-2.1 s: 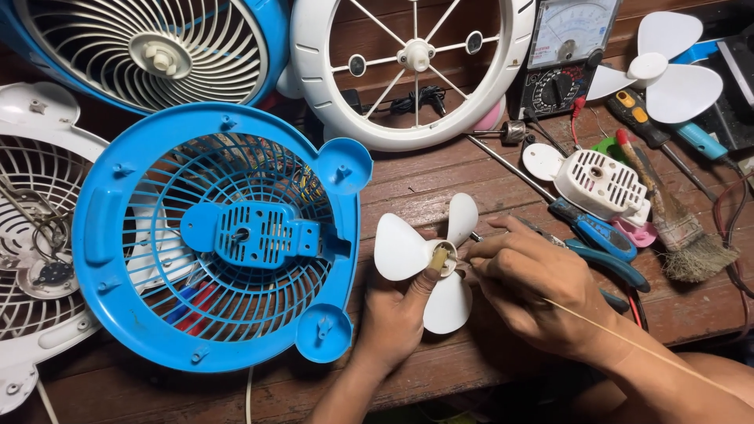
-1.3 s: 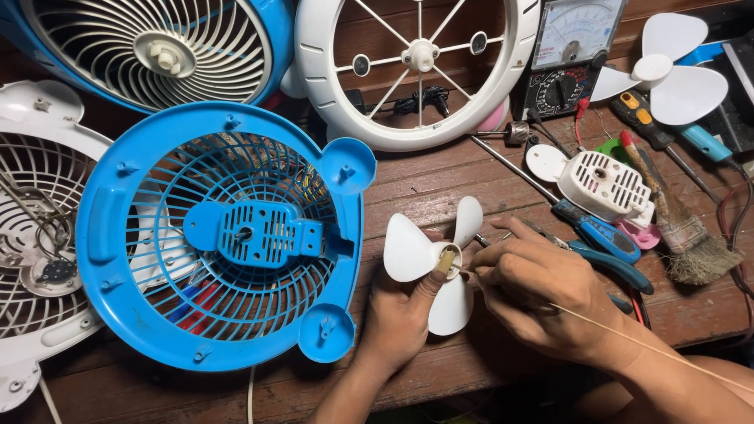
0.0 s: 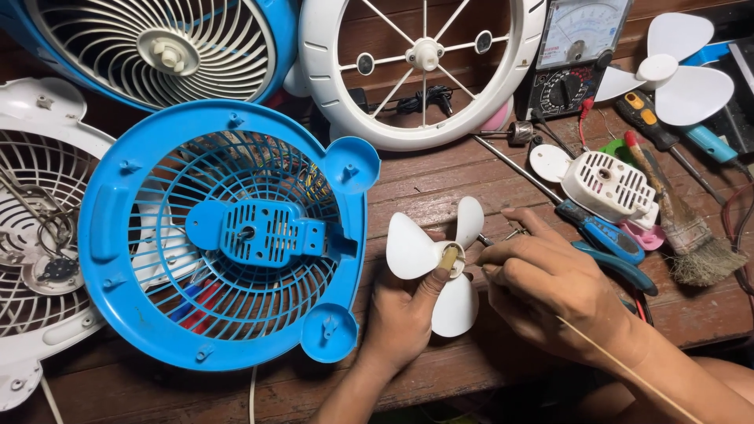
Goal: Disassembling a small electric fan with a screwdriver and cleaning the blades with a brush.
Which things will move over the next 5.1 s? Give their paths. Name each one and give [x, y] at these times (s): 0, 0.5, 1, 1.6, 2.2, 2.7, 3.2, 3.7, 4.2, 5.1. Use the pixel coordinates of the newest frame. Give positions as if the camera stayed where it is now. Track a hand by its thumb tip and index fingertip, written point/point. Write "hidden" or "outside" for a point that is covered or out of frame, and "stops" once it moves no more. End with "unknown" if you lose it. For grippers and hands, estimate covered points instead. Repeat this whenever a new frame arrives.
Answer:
long thin wooden stick: [597, 346] [606, 346] [620, 335] [624, 288] [622, 286] [624, 282] [620, 309] [621, 302] [616, 316] [617, 325]
right hand: [490, 278]/[503, 285] [485, 283]/[496, 288] [483, 285]/[503, 295] [503, 271]/[522, 275] [504, 271]/[528, 278] [506, 272]/[533, 281] [495, 273]/[511, 276] [501, 267]/[522, 275] [492, 268]/[508, 274] [481, 274]/[499, 278]

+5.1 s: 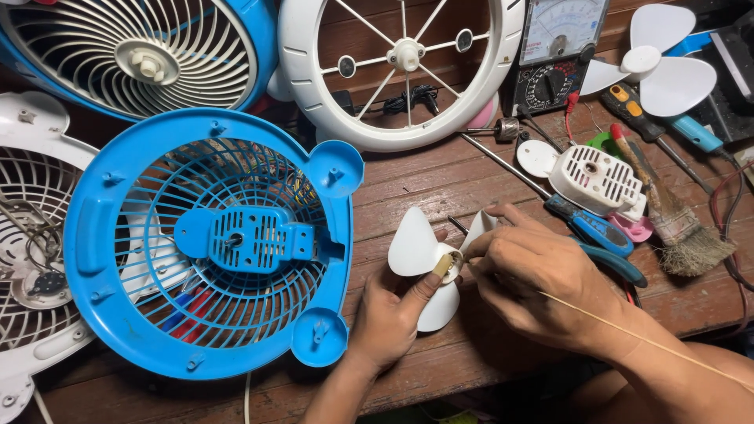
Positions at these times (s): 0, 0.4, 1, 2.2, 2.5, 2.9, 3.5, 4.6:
long thin wooden stick: [603, 322] [600, 325] [591, 334] [597, 323] [602, 313] [600, 315] [604, 314] [601, 292]
left hand: [442, 273]/[437, 245] [445, 272]/[440, 242] [434, 267]/[438, 240] [440, 271]/[444, 252] [439, 268]/[441, 242] [441, 270]/[445, 250] [442, 272]/[443, 252] [432, 262]/[454, 259]
right hand: [469, 274]/[486, 278] [470, 278]/[483, 281] [478, 265]/[488, 274] [478, 267]/[493, 275] [477, 267]/[495, 276] [482, 272]/[495, 279] [482, 276]/[510, 288] [475, 266]/[496, 274]

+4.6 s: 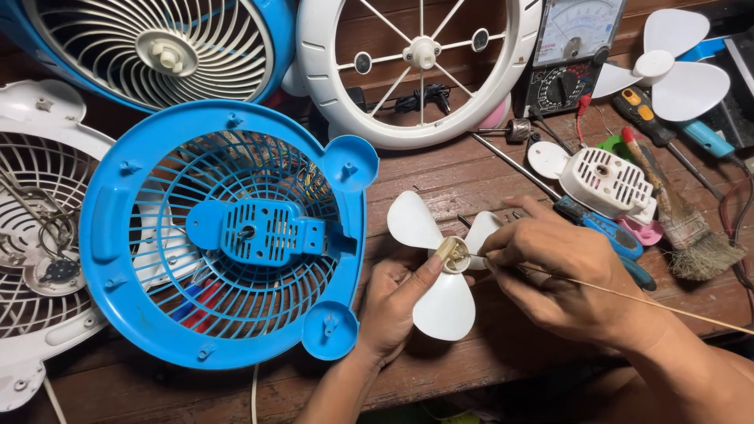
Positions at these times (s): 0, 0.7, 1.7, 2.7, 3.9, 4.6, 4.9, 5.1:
long thin wooden stick: [615, 293] [609, 320] [616, 301] [617, 303] [621, 275] [621, 282] [623, 254] [627, 225]
left hand: [442, 260]/[463, 258] [440, 255]/[463, 257] [446, 263]/[465, 266] [449, 264]/[465, 280] [455, 263]/[468, 252] [452, 265]/[467, 262] [451, 266]/[467, 256] [436, 269]/[463, 270]
right hand: [488, 265]/[509, 273] [492, 264]/[506, 277] [497, 262]/[522, 272] [497, 263]/[515, 274] [506, 264]/[529, 275] [507, 266]/[526, 277] [508, 257]/[519, 253] [509, 254]/[512, 252]

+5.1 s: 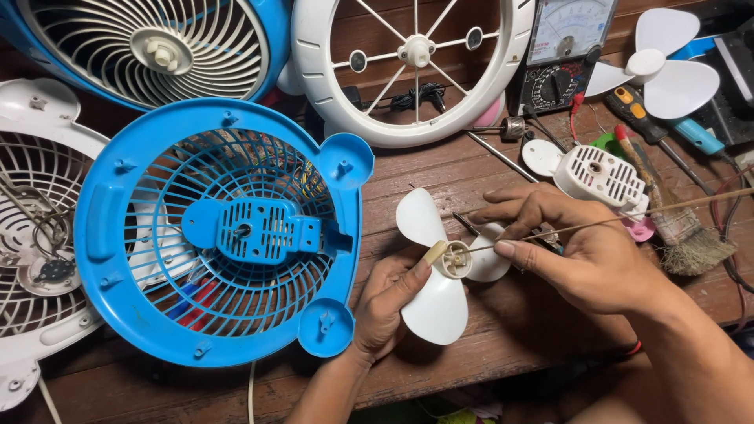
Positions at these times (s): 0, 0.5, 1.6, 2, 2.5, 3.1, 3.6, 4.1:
long thin wooden stick: [617, 219] [622, 211] [599, 312] [601, 314] [584, 330] [603, 314] [606, 315] [617, 299]
left hand: [431, 264]/[458, 266] [362, 273]/[456, 241] [450, 271]/[438, 227] [448, 277]/[433, 223] [444, 281]/[432, 236] [444, 280]/[432, 229] [438, 285]/[418, 237] [440, 280]/[422, 239]
right hand: [503, 248]/[506, 247] [505, 236]/[509, 243] [489, 279]/[492, 271] [490, 276]/[506, 276] [482, 266]/[499, 271] [477, 275]/[505, 274] [485, 263]/[496, 263] [486, 266]/[488, 265]

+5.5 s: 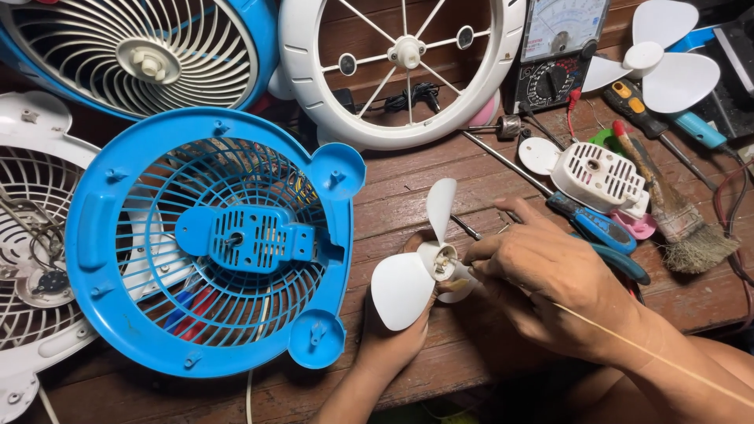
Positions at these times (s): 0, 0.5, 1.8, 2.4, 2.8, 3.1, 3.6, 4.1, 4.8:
long thin wooden stick: [590, 323] [596, 315] [587, 320] [591, 324] [574, 339] [575, 338] [582, 326] [591, 318] [589, 319]
left hand: [408, 266]/[398, 237] [435, 312]/[415, 259] [436, 272]/[433, 237] [431, 273]/[430, 237] [431, 271]/[435, 237] [431, 275]/[428, 236] stops
right hand: [475, 282]/[491, 287] [481, 278]/[493, 283] [486, 263]/[482, 280] [488, 264]/[482, 282] [489, 266]/[475, 281] [479, 264]/[482, 280] [480, 264]/[492, 276] [500, 261]/[488, 279] [478, 261]/[484, 271]

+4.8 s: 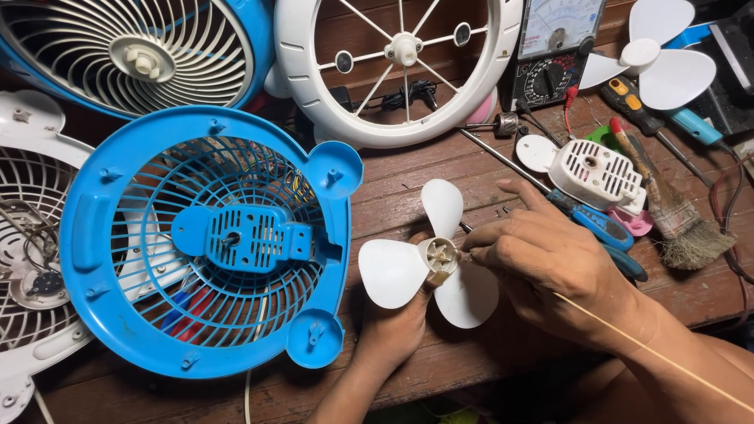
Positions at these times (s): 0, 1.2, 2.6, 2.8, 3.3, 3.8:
white three-blade fan propeller: [439, 256] [442, 256] [443, 240] [434, 236] [423, 230] [424, 231]
long thin wooden stick: [590, 314] [586, 315] [611, 268] [602, 281] [567, 319] [574, 313]
left hand: [432, 270]/[428, 233] [432, 269]/[435, 233] [401, 282]/[421, 218] [463, 319]/[449, 226] [421, 260]/[433, 229] [419, 264]/[430, 238]
right hand: [479, 258]/[485, 267] [495, 255]/[484, 273] [489, 249]/[487, 246] [472, 253]/[462, 245] [463, 279]/[479, 275] [470, 276]/[484, 276]

